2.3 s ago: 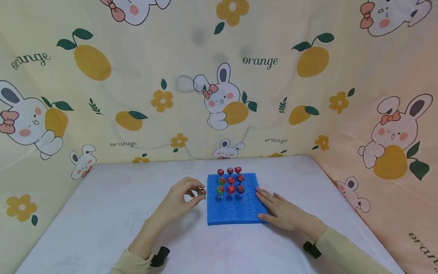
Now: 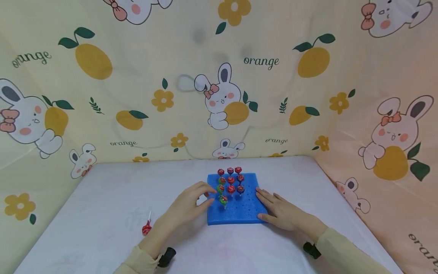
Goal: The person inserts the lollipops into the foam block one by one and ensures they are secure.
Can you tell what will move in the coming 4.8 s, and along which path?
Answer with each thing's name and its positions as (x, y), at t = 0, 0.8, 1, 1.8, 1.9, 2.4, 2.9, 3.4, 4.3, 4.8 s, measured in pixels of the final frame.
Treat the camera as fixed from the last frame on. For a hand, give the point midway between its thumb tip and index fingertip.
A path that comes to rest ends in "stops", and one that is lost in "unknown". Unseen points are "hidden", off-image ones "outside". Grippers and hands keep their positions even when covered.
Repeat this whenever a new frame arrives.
red-wrapped lollipop: (146, 228) hidden hidden (147, 227) (147, 227) (149, 227) (158, 216) (175, 206) (214, 188) (230, 190)
left hand: (219, 197) (178, 206) (169, 212) (156, 230) (156, 232) (157, 230) (166, 218) (183, 206) (221, 189) (237, 191)

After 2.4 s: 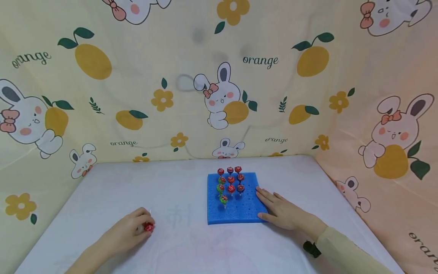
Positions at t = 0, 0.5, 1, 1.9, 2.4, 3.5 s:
red-wrapped lollipop: (149, 227) (158, 216) (174, 205) (214, 187) (229, 190) (236, 196)
left hand: (157, 230) (166, 218) (182, 206) (221, 188) (237, 190) (243, 196)

